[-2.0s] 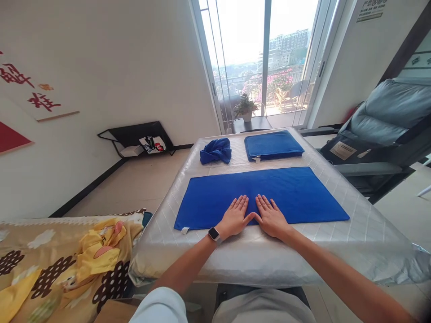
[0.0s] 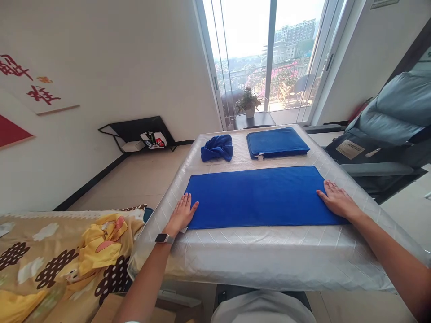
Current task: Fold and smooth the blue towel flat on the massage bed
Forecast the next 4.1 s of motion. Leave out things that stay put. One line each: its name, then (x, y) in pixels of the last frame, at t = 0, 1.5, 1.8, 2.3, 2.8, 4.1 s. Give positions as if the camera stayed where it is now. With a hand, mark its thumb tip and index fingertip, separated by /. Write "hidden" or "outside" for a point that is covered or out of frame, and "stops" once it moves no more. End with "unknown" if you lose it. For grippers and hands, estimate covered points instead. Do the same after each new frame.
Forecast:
left hand: (197, 204)/(189, 195) (206, 178)/(197, 174) (207, 178)/(198, 174) (243, 173)/(239, 166) (247, 179)/(244, 173) (251, 182)/(249, 175)
right hand: (319, 191)/(326, 183) (308, 173)/(312, 167) (309, 172)/(314, 167) (258, 173)/(259, 166) (262, 176)/(263, 169) (251, 185)/(250, 175)

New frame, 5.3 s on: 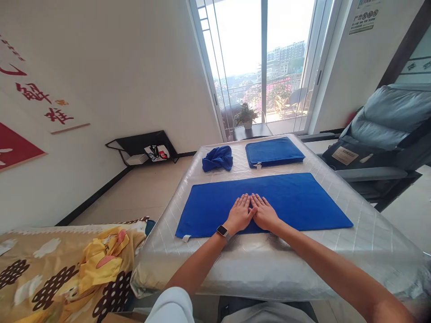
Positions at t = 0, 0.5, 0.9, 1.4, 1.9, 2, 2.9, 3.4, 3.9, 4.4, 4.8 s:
blue towel: (257, 203) (257, 203) (257, 203) (255, 207) (254, 204) (254, 204) (262, 199) (248, 202) (228, 212) stops
left hand: (256, 207)/(251, 195) (202, 220)/(195, 209) (202, 216)/(189, 211) (333, 237)/(319, 227) (348, 230)/(347, 231) (347, 229)/(347, 231) (356, 221)/(349, 217) (260, 214)/(255, 220) (183, 234)/(184, 238) (185, 233)/(185, 236) (185, 233)/(187, 234)
right hand: (249, 207)/(249, 196) (313, 207)/(320, 196) (323, 199)/(325, 190) (311, 172)/(311, 173) stops

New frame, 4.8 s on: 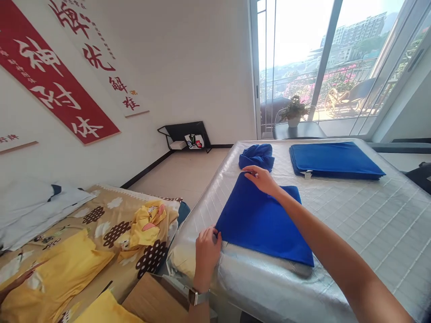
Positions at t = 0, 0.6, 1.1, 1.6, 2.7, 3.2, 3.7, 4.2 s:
blue towel: (261, 220) (287, 206) (336, 216) (378, 198) (296, 219) (295, 216) (342, 271) (321, 206)
left hand: (218, 232)/(219, 233) (224, 214)/(219, 205) (259, 176)/(249, 170) (319, 198)/(298, 188) (249, 235)/(252, 232) (247, 228)/(246, 226) (239, 225)/(240, 218) (258, 158)/(251, 157)
right hand: (245, 174)/(242, 171) (367, 155)/(351, 149) outside outside (362, 273)/(348, 268) (368, 265)/(352, 260) outside outside/(428, 170)

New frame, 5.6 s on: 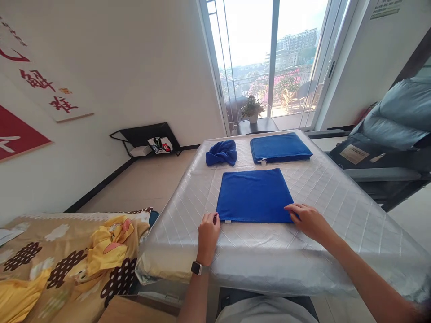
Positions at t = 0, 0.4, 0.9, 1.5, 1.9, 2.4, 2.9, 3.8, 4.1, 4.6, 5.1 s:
left hand: (216, 215)/(220, 214) (217, 216)/(220, 214) (290, 208)/(285, 193) (233, 212)/(222, 200) (233, 212)/(222, 201) (277, 190)/(269, 181) (245, 186)/(238, 180) (231, 187)/(223, 182) (241, 183)/(233, 177) (268, 177)/(263, 172) (233, 178)/(227, 174)
right hand: (289, 211)/(282, 209) (275, 206)/(278, 195) (281, 208)/(279, 196) (277, 206)/(281, 194) (271, 185)/(274, 177) (273, 186)/(275, 178) (272, 185)/(275, 177) (270, 176)/(272, 170) stops

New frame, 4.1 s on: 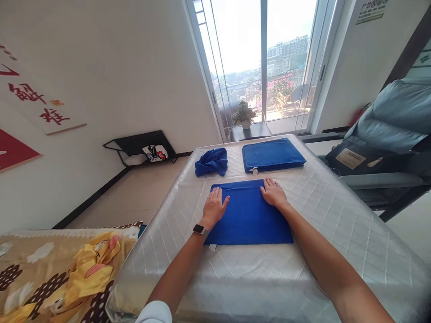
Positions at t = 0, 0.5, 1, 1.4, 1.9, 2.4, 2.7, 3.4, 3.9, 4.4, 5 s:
left hand: (230, 197)/(222, 189) (259, 189)/(255, 182) (222, 190)/(217, 185) (220, 188)/(215, 185) (220, 190)/(214, 185) (221, 188)/(214, 184) (260, 187)/(256, 180) (228, 191)/(223, 185) (229, 192)/(223, 185) unknown

